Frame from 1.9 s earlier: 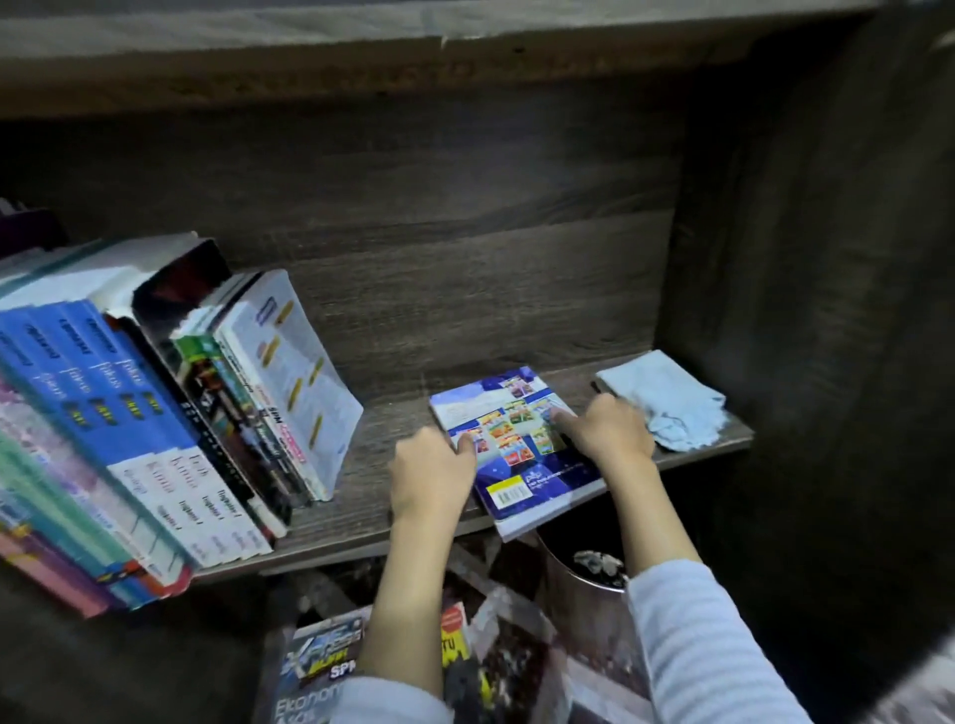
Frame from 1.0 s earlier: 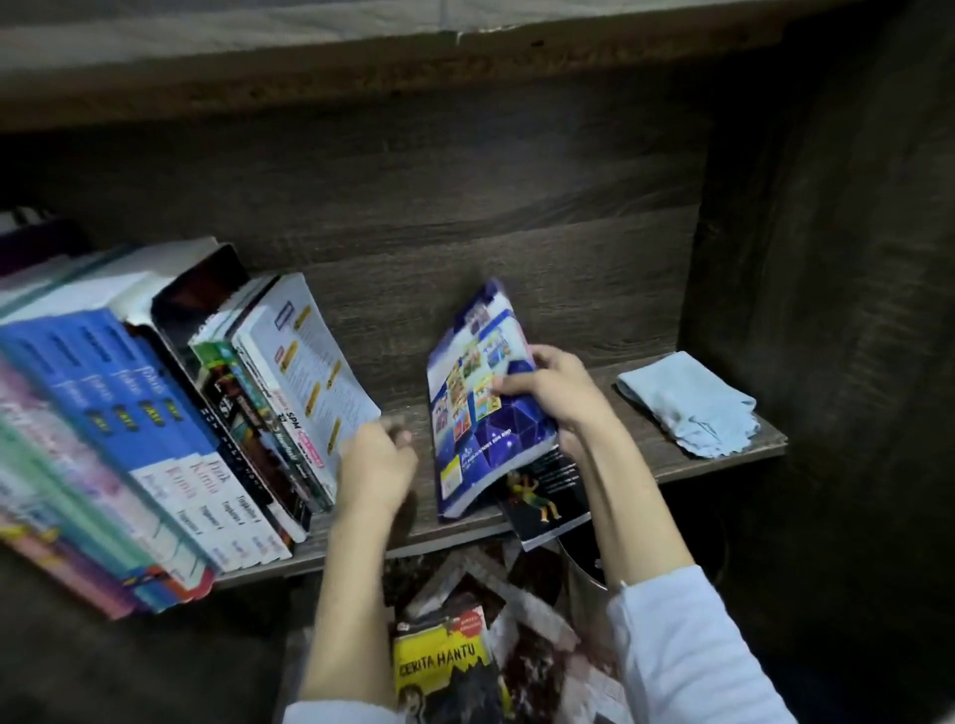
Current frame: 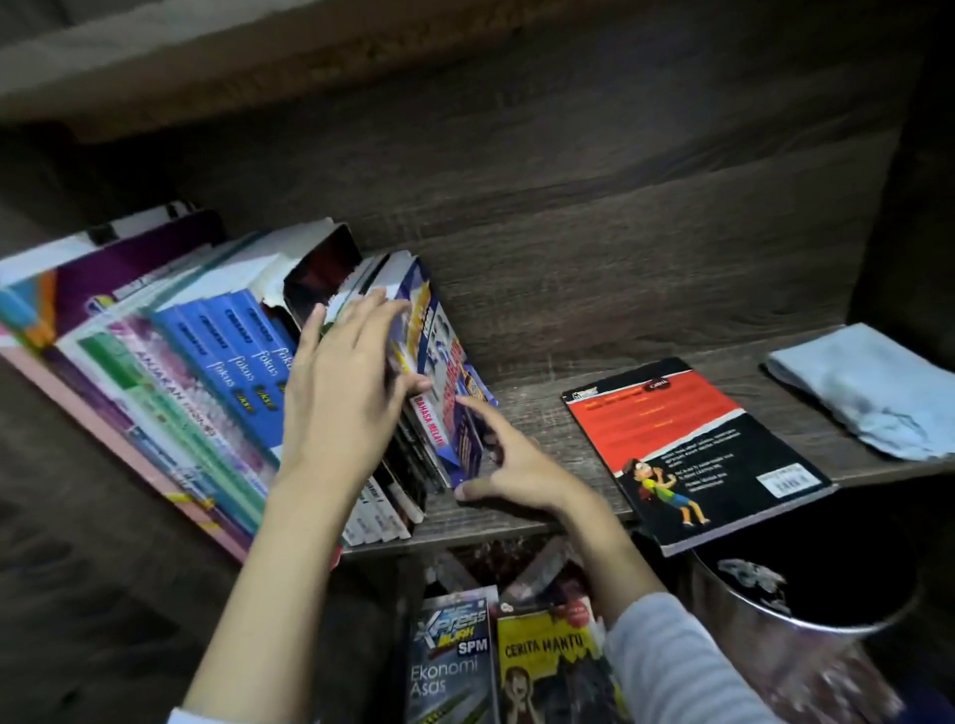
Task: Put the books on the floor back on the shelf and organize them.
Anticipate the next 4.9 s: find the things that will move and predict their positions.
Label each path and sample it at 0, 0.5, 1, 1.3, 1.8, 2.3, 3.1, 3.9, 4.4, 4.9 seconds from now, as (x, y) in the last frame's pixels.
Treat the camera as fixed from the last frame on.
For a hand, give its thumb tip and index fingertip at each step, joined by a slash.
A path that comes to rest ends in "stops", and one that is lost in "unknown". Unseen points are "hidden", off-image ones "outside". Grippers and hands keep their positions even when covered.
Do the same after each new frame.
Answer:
blue Bahasa Melayu book: (439, 373) (441, 375) (399, 423) stops
red and black book: (694, 451) (694, 451) (687, 462) (695, 467) (654, 446) (642, 301) (446, 373) (440, 375) (421, 381) (324, 450)
left hand: (428, 378)/(400, 298) (423, 360)/(382, 274) (581, 435)/(575, 438) (610, 475)/(593, 482) (558, 477)/(548, 454) (486, 253)/(448, 224) (460, 395)/(408, 291) (428, 372)/(393, 296) (325, 357)/(288, 279) (313, 359)/(273, 281)
right hand: (451, 501)/(451, 398) (470, 480)/(464, 408) (688, 431)/(747, 421) (676, 458)/(748, 435) (673, 438)/(675, 395) (594, 354)/(597, 294) (448, 477)/(457, 402) (468, 473)/(470, 403) (483, 432)/(475, 371) (368, 335)/(360, 297)

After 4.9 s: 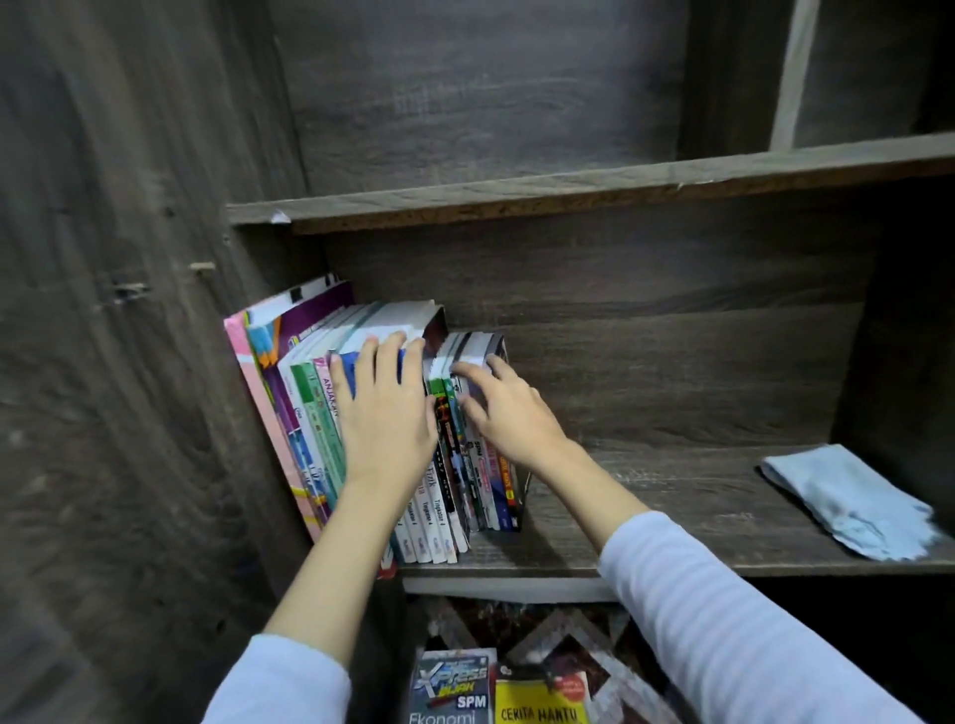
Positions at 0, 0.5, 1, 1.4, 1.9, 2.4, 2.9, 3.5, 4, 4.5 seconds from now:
yellow and white comic book: hidden (464, 369) (468, 389) (473, 467) (468, 464) (449, 510) (471, 476) (532, 404) (508, 418) (509, 422)
left hand: (423, 402)/(409, 343) (456, 394)/(456, 344) (471, 431)/(463, 399) (460, 416)/(447, 394) (467, 464)/(428, 417) (433, 505)/(400, 465) (464, 472)/(415, 419) (550, 419)/(539, 342) (517, 422)/(488, 350) (496, 431)/(482, 371)
right hand: (461, 391)/(456, 362) (480, 389)/(474, 367) (481, 387)/(473, 364) (481, 387)/(471, 362) (490, 496)/(524, 429) (498, 497)/(513, 449) (519, 481)/(512, 451) (516, 519)/(535, 455) (506, 499)/(513, 447) (521, 517)/(517, 465)

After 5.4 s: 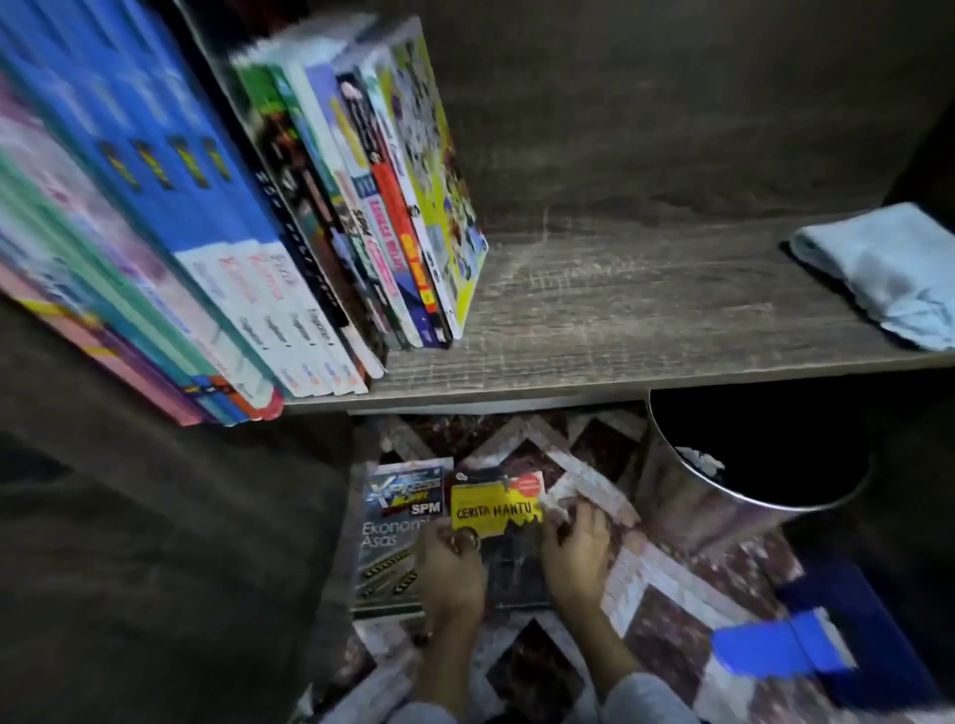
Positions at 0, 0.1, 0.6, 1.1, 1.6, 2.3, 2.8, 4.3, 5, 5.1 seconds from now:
dark Thailand book: hidden hidden hidden hidden hidden (542, 643) (609, 631) (685, 293) (645, 298) (649, 300)
yellow and black Cerita Hantu book: (500, 537) (505, 534) (512, 532) (523, 542) (520, 530) (565, 678) hidden (872, 430) outside outside
left hand: (456, 533)/(449, 523) (485, 541)/(483, 533) (500, 554)/(453, 544) (498, 563)/(472, 578) (504, 532)/(477, 557) (515, 557)/(516, 600) (549, 503)/(525, 520) (629, 332)/(627, 351) (583, 325)/(571, 335) (576, 324)/(570, 330)
right hand: (554, 518)/(563, 507) (552, 523)/(574, 514) (534, 551)/(562, 551) (538, 556)/(580, 539) (537, 535)/(571, 549) (583, 554)/(611, 549) (699, 559)/(760, 423) (686, 319)/(814, 354) (683, 305)/(766, 317) (691, 304)/(722, 326)

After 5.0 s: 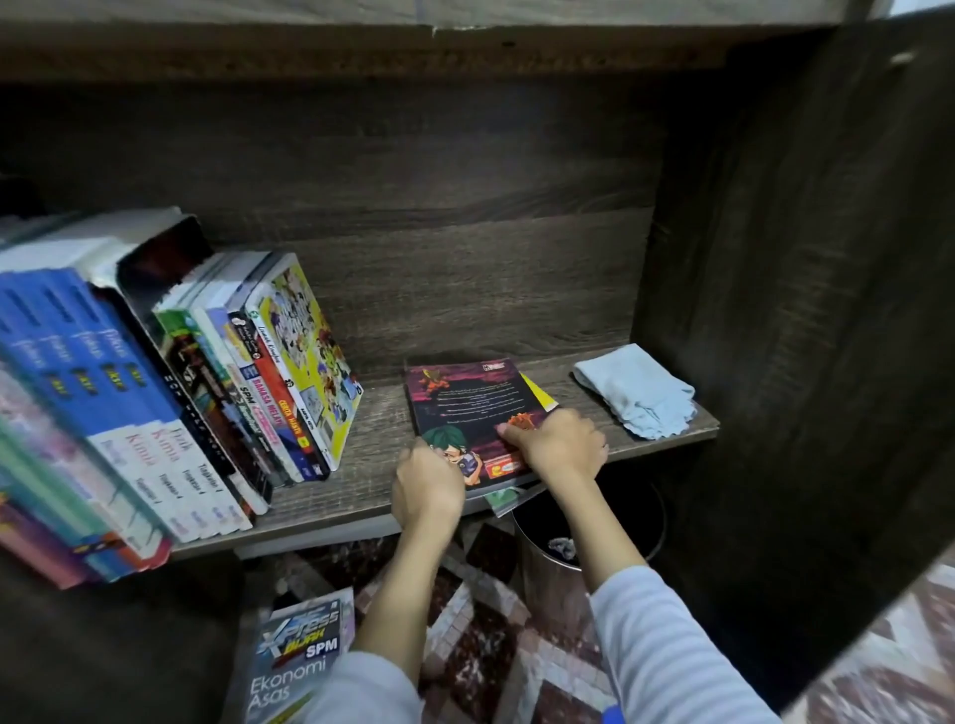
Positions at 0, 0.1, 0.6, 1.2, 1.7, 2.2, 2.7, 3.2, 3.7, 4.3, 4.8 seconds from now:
dark Thailand book: (477, 419) (481, 421) (414, 312) (318, 369) (320, 369) (307, 358) stops
yellow and black Cerita Hantu book: (540, 400) (540, 400) (540, 400) (540, 400) (540, 400) (491, 433) (498, 434) (496, 432) (476, 351) (329, 378) (311, 375)
left hand: (429, 447)/(425, 455) (423, 447)/(424, 451) (328, 325)/(314, 271) (297, 378)/(265, 283) (282, 374)/(254, 288) (413, 403)/(400, 414) (454, 451)/(450, 451) (444, 446)/(455, 441) (410, 383)/(400, 355) (331, 338)/(301, 270) (298, 361)/(273, 276)
right hand: (498, 424)/(558, 425) (503, 423)/(530, 435) (410, 390)/(427, 354) (329, 493)/(325, 414) (329, 478)/(340, 419) (518, 402)/(547, 396) (524, 423)/(556, 414) (521, 429)/(547, 427) (494, 379)/(517, 341) (341, 432)/(337, 396) (333, 495)/(338, 409)

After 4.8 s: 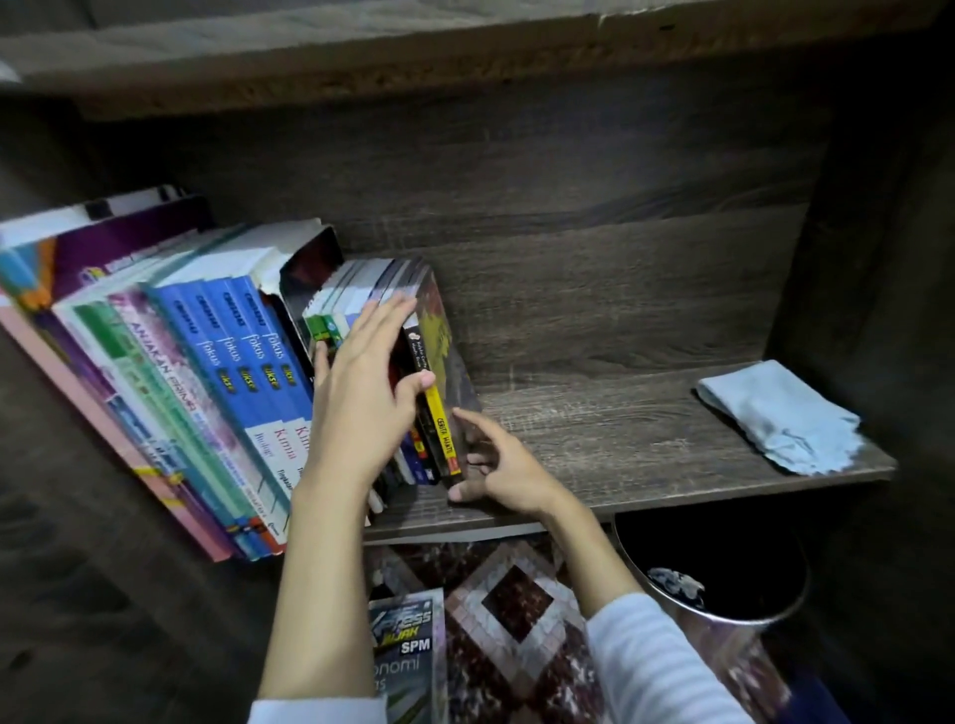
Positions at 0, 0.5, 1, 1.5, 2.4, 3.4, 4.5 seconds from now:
yellow and white comic book: (410, 389) (410, 389) (410, 389) (411, 358) (401, 415) (366, 480) (471, 335)
yellow and black Cerita Hantu book: (439, 381) (442, 369) (435, 373) (422, 395) stops
left hand: (427, 365)/(409, 282) (413, 357)/(398, 302) (326, 366)/(341, 291) (387, 379)/(376, 298) (369, 355)/(364, 336) (355, 438)/(348, 377) (479, 357)/(447, 247)
right hand: (446, 500)/(450, 413) (440, 470)/(457, 409) (393, 354)/(411, 281) (420, 333)/(415, 295) (413, 332)/(409, 297) (432, 454)/(441, 387) (459, 446)/(484, 377)

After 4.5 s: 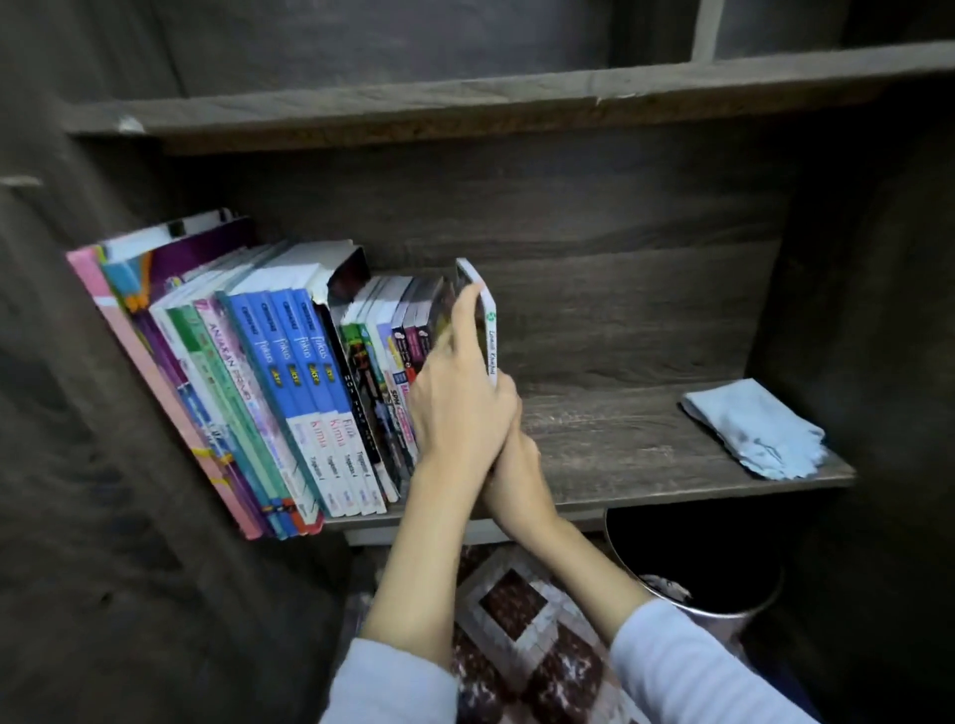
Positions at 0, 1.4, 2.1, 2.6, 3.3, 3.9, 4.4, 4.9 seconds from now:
yellow and white comic book: (485, 343) (458, 373) (454, 373) (454, 372) (462, 379) stops
grey Ekonomi Asas book stack: (402, 659) (402, 659) (402, 659) (402, 659) (402, 659) (402, 659) (396, 671) (407, 680)
left hand: (491, 362)/(469, 270) (433, 410)/(413, 305) (429, 403)/(409, 293) (422, 405)/(404, 297) (368, 514)/(378, 500) (335, 629)/(332, 619) (359, 686)/(340, 712) (370, 674)/(374, 693)
right hand: (470, 440)/(493, 382) (474, 441)/(464, 413) (439, 489)/(459, 401) (439, 481)/(465, 402) (447, 492)/(445, 470) (439, 615)/(443, 602) (421, 695)/(431, 687) (401, 686)/(424, 687)

